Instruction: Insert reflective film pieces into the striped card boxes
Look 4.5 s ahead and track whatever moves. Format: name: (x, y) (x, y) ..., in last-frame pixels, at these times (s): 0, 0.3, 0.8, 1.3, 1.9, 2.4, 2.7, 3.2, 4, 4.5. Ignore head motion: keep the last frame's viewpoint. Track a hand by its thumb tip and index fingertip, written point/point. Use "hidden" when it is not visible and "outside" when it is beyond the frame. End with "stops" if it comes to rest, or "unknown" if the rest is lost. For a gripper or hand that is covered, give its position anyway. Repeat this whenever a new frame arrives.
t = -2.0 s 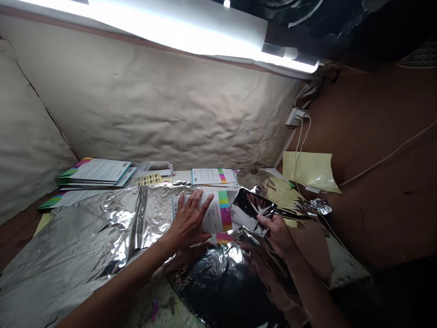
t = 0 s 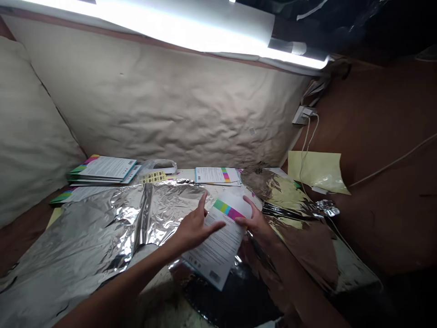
white card box with colorful stripe: (217, 241) (218, 272) (224, 281) (228, 286) (229, 287) (230, 288) (230, 288) (230, 287) (229, 290) (229, 294)
left hand: (225, 225)/(210, 195) (218, 231)/(218, 224) (212, 234)/(212, 227) (213, 237)/(215, 234) (214, 237)/(215, 232) (210, 239)/(216, 227) (210, 239)/(216, 226) (210, 239)/(216, 228) (217, 239)/(221, 229) (224, 241)/(224, 232)
right hand: (235, 219)/(242, 197) (229, 232)/(227, 219) (226, 235)/(227, 230) (228, 239)/(224, 224) (221, 246)/(218, 246) (222, 247)/(218, 244) (220, 245)/(216, 245) (219, 246)/(215, 245) (230, 243)/(228, 214) (232, 237)/(218, 208)

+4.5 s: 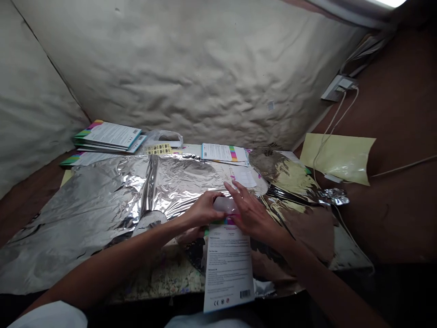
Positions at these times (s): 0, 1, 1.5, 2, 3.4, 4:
white card box with colorful stripe: (228, 261) (219, 261) (220, 253) (217, 252) (220, 264) (224, 268)
left hand: (228, 216)/(228, 208) (226, 219)/(227, 212) (225, 212)/(225, 207) (218, 210)/(218, 200) (214, 217)/(219, 197) (221, 238)/(228, 215)

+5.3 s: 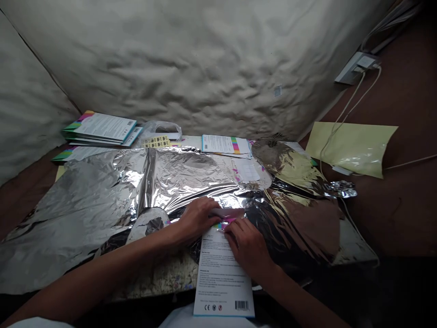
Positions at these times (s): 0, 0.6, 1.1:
left hand: (219, 218)/(220, 213) (219, 224)/(230, 226) (214, 244)/(226, 218)
right hand: (229, 232)/(226, 234) (230, 233)/(227, 236) (226, 230)/(228, 219)

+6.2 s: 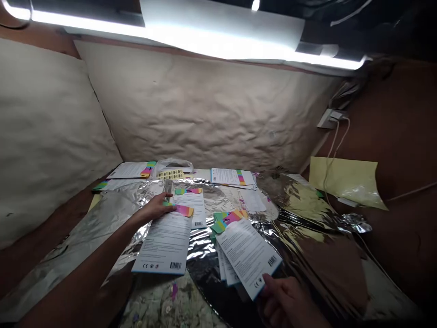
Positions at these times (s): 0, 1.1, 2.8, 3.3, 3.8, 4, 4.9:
white card box with colorful stripe: (166, 240) (159, 230) (144, 232) stops
white card box with colorful stripe: (223, 255) (232, 248) stops
white card box with colorful stripe: (233, 261) (274, 258) stops
white card box with colorful stripe: (247, 253) (304, 249) hidden (318, 264) stops
yellow glossy sticker sheet: (345, 180) (345, 180) (345, 180) (345, 180) (301, 207) (275, 239) (248, 255)
left hand: (178, 207)/(173, 197) (153, 202)/(147, 196) (154, 214)/(157, 204) unknown
right hand: (261, 273)/(262, 301) (309, 242)/(304, 232) (224, 180)/(223, 183) (354, 165)/(388, 157) (314, 186)/(301, 187) (262, 212)/(256, 216) (240, 220)/(232, 205)

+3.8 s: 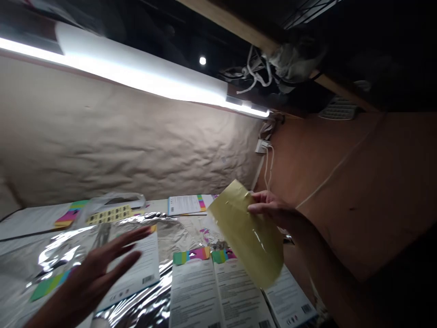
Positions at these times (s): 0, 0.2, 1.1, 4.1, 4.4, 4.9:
yellow glossy sticker sheet: (249, 231) (231, 275) (207, 306) (117, 310) outside outside
left hand: (138, 255)/(148, 229) (185, 240)/(193, 228) (179, 254)/(184, 256) (69, 265)/(73, 254) (130, 263)/(135, 256) (136, 270)/(145, 257)
right hand: (252, 211)/(245, 212) (212, 248)/(209, 253) (193, 262)/(187, 243) (194, 273)/(187, 267) (197, 235)/(186, 239) (161, 253)/(159, 239)

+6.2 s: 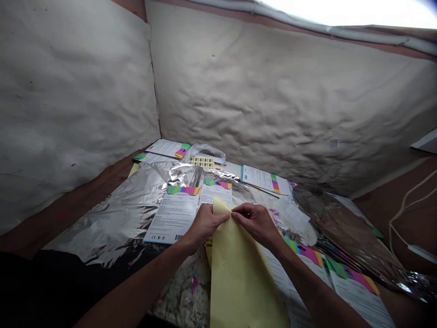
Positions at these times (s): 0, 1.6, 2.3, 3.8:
yellow glossy sticker sheet: (242, 273) (237, 245) (236, 245) (234, 254)
left hand: (232, 214)/(230, 218) (228, 224)/(222, 209) (228, 225)/(222, 209) (226, 218)/(228, 210)
right hand: (233, 215)/(231, 215) (220, 186)/(219, 187) (218, 189)/(215, 189) (229, 183)/(223, 185)

